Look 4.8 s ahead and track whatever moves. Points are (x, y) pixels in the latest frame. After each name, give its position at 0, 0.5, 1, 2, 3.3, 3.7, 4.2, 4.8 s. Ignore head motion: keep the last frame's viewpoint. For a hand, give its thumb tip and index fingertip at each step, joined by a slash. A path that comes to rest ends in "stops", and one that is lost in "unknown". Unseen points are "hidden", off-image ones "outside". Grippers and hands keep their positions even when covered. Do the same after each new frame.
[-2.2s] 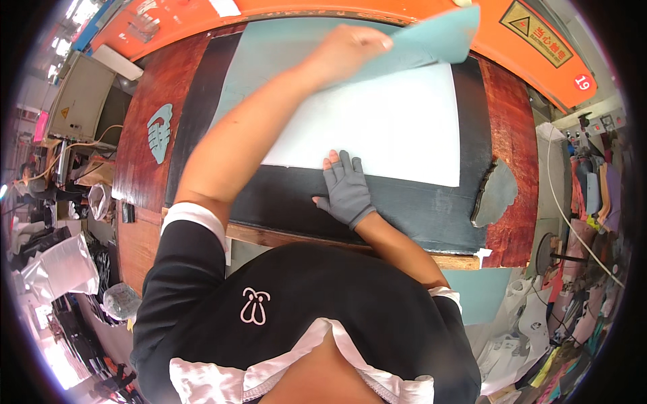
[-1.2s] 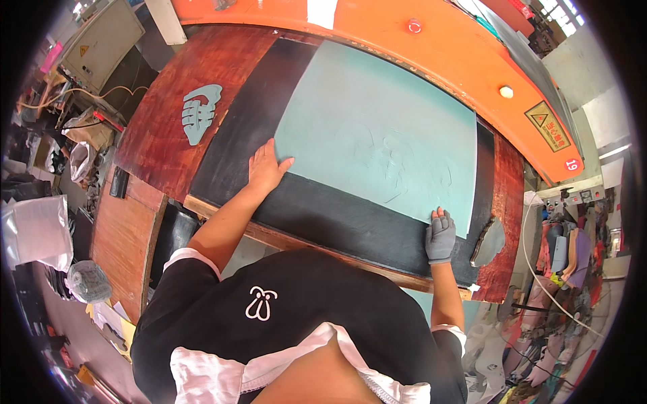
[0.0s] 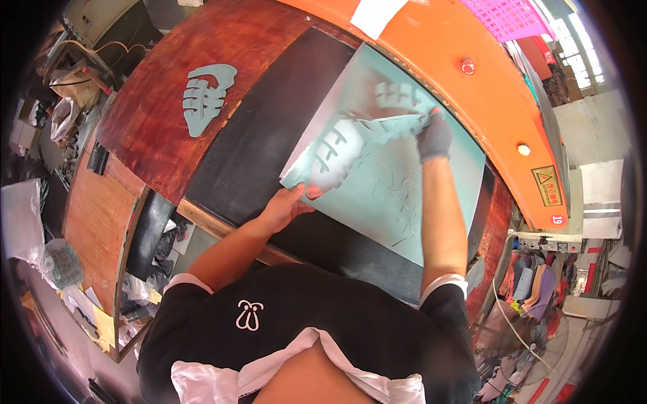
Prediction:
large teal sheet: (389, 162) (391, 165) (401, 166) (395, 161) (408, 163) (402, 163) (415, 170) (408, 167)
bunch of teal cut-out pieces: (394, 123) (494, 92) (372, 170) (366, 168) (403, 190) (454, 138) (452, 213) (443, 215)
left hand: (301, 185)/(318, 190) (296, 186)/(313, 189) (347, 206)/(360, 210) (338, 207)/(351, 207) (377, 224)/(386, 229) (371, 225)/(379, 231) (397, 252)/(401, 258) (408, 252)/(410, 253)
right hand: (435, 107)/(422, 110) (500, 105)/(492, 97) (363, 216)/(366, 198) (361, 201)/(366, 190) (404, 226)/(407, 210) (484, 141)/(477, 144) (443, 239)/(447, 231) (456, 227)/(455, 221)

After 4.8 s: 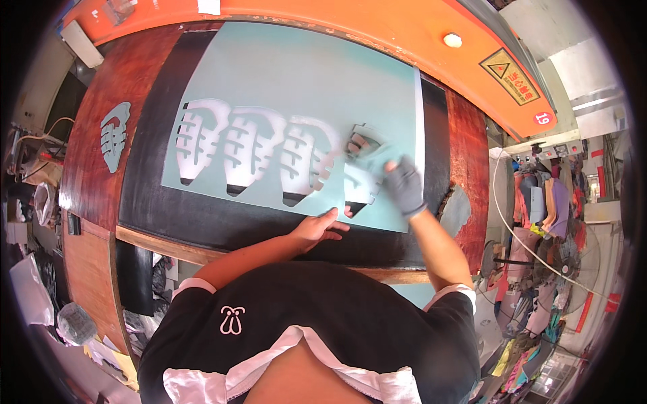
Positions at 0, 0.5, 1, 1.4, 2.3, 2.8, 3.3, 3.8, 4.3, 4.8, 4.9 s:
large teal sheet: (303, 116) (299, 117) (266, 104) (266, 104) (266, 104) (301, 127) (307, 135) (310, 146) (302, 137) stops
dark metal cutting die: (454, 210) (454, 210) (454, 210) (454, 210) (454, 210) (454, 210) (454, 210) (454, 210) (453, 206) (450, 190) (421, 166)
bunch of teal cut-out pieces: (372, 154) (478, 60) (355, 109) (207, 152) (142, 131) stops
left hand: (337, 209)/(348, 209) (343, 225)/(351, 221) (287, 174)/(272, 141) (177, 173)/(158, 149) (173, 200)/(168, 186) (184, 196)/(187, 197) (200, 172)/(193, 148) (221, 163)/(217, 135) (204, 167)/(196, 149) (196, 175)/(193, 160) (197, 176)/(195, 162)
right hand: (389, 161)/(390, 156) (502, 65)/(494, 61) (400, 90)/(385, 82) (190, 118)/(193, 118) (327, 153)/(340, 140) (425, 223)/(422, 228) (420, 217)/(423, 219) (420, 215)/(422, 220) (439, 203)/(460, 201) (450, 182)/(456, 174) (415, 165)/(431, 150)

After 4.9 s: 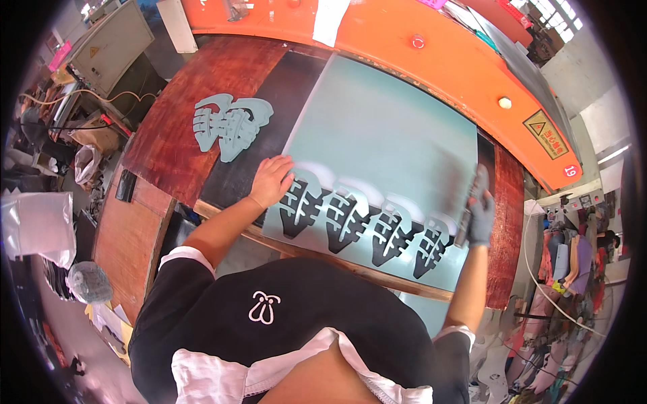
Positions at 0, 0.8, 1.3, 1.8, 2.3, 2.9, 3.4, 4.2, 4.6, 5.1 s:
dark metal cutting die: (473, 202) (334, 125) (330, 125) (329, 124) (332, 126) (330, 123) (330, 123) (339, 121) (344, 121) (336, 122)
wooden sliding table with black cutting mat: (352, 157) (352, 157) (352, 157) (352, 157) (352, 157) (339, 162) (335, 161) (332, 157) (332, 157) (327, 159)
left hand: (291, 177)/(291, 165) (294, 185)/(297, 170) (316, 106)/(316, 93) (317, 95)/(320, 92) (317, 95)/(319, 92) (263, 222)/(266, 210) (267, 223)/(256, 225) (304, 175)/(305, 159) unknown
right hand: (470, 200)/(481, 191) (336, 130)/(358, 121) (322, 171)/(348, 139) (317, 168)/(343, 139) (321, 169)/(343, 140) (371, 255)/(376, 253) (359, 227)/(367, 221) (321, 161)/(345, 135) (321, 160)/(345, 135) (341, 204)/(355, 190)

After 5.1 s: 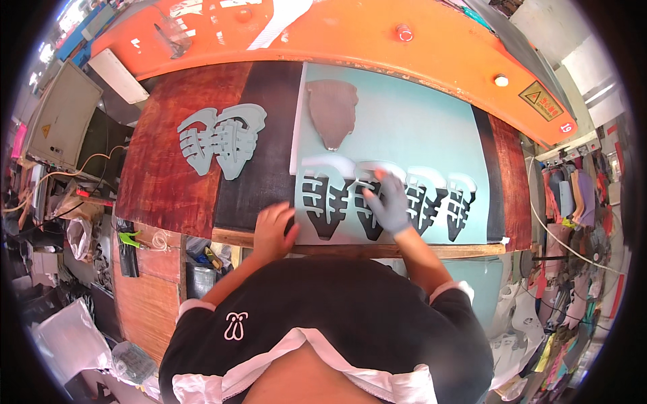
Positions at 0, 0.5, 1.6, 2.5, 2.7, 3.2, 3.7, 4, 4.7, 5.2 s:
large teal sheet: (389, 151) (384, 161) (376, 179) (384, 232) (386, 246) (396, 252) stops
wooden sliding table with black cutting mat: (339, 151) (353, 165) (369, 187) (342, 218) (339, 229) (346, 220) stops
left hand: (296, 221)/(293, 207) (286, 221)/(276, 232) (262, 197)/(255, 203) (291, 298)/(285, 305) (298, 314)/(291, 321) (306, 307)/(296, 314) (327, 308)/(316, 313) (329, 308)/(318, 312) (331, 309)/(319, 312) (338, 304)/(327, 306)
right hand: (365, 194)/(376, 177) (372, 234)/(377, 233) (421, 222)/(425, 221) (432, 286)/(434, 290) (435, 300)/(434, 303) (433, 305)/(432, 309) (434, 306)/(433, 311) (434, 306)/(433, 311) (436, 307)/(435, 311) (443, 299)/(442, 299)

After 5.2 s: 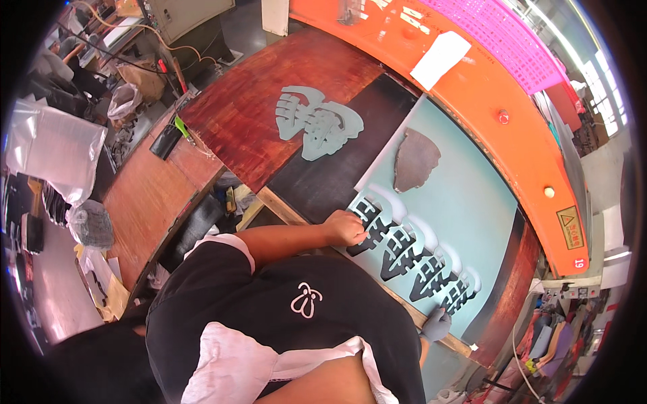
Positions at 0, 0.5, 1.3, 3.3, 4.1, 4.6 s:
large teal sheet: (440, 210) (440, 210) (440, 210) (430, 260) (409, 275) (412, 283)
wooden sliding table with black cutting mat: (394, 182) (394, 182) (394, 182) (412, 243) (396, 271) (397, 283)
left hand: (365, 236)/(351, 236) (362, 231)/(348, 231) (375, 182)/(383, 169) (327, 214)/(313, 218) (321, 201)/(310, 204) (318, 213)/(306, 216)
right hand: (442, 309)/(437, 313) (448, 294)/(447, 297) (403, 154)/(429, 150) (420, 287)/(419, 287) (432, 291)/(436, 293) (431, 302)/(431, 304)

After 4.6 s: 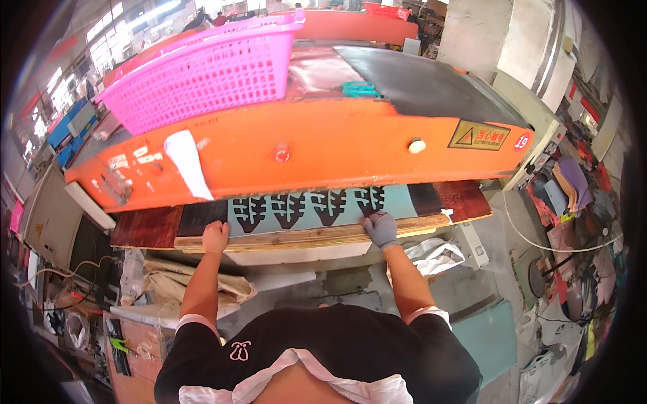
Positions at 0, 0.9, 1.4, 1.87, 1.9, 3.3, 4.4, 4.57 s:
large teal sheet: (313, 206) (302, 312) (302, 312) (302, 312) (302, 312) (333, 340) (334, 359) (336, 361)
dark metal cutting die: hidden (289, 267) (310, 271) (347, 273) (347, 274) (340, 285) hidden hidden
wooden sliding table with black cutting mat: (298, 212) (255, 330) (255, 330) (255, 330) (255, 330) (314, 348) (327, 361) (323, 364)
left hand: (226, 225)/(221, 234) (240, 330)/(233, 326) (280, 314)/(275, 297) (279, 315)/(273, 298) (279, 315)/(273, 298) (278, 378)/(268, 380) (265, 364)/(256, 367) (268, 372)/(259, 375)
right hand: (365, 221)/(370, 225) (288, 275)/(308, 249) (301, 269)/(321, 245) (332, 279)/(353, 255) (332, 279)/(353, 255) (377, 361)/(379, 358) (386, 347)/(392, 344) (391, 352)/(395, 350)

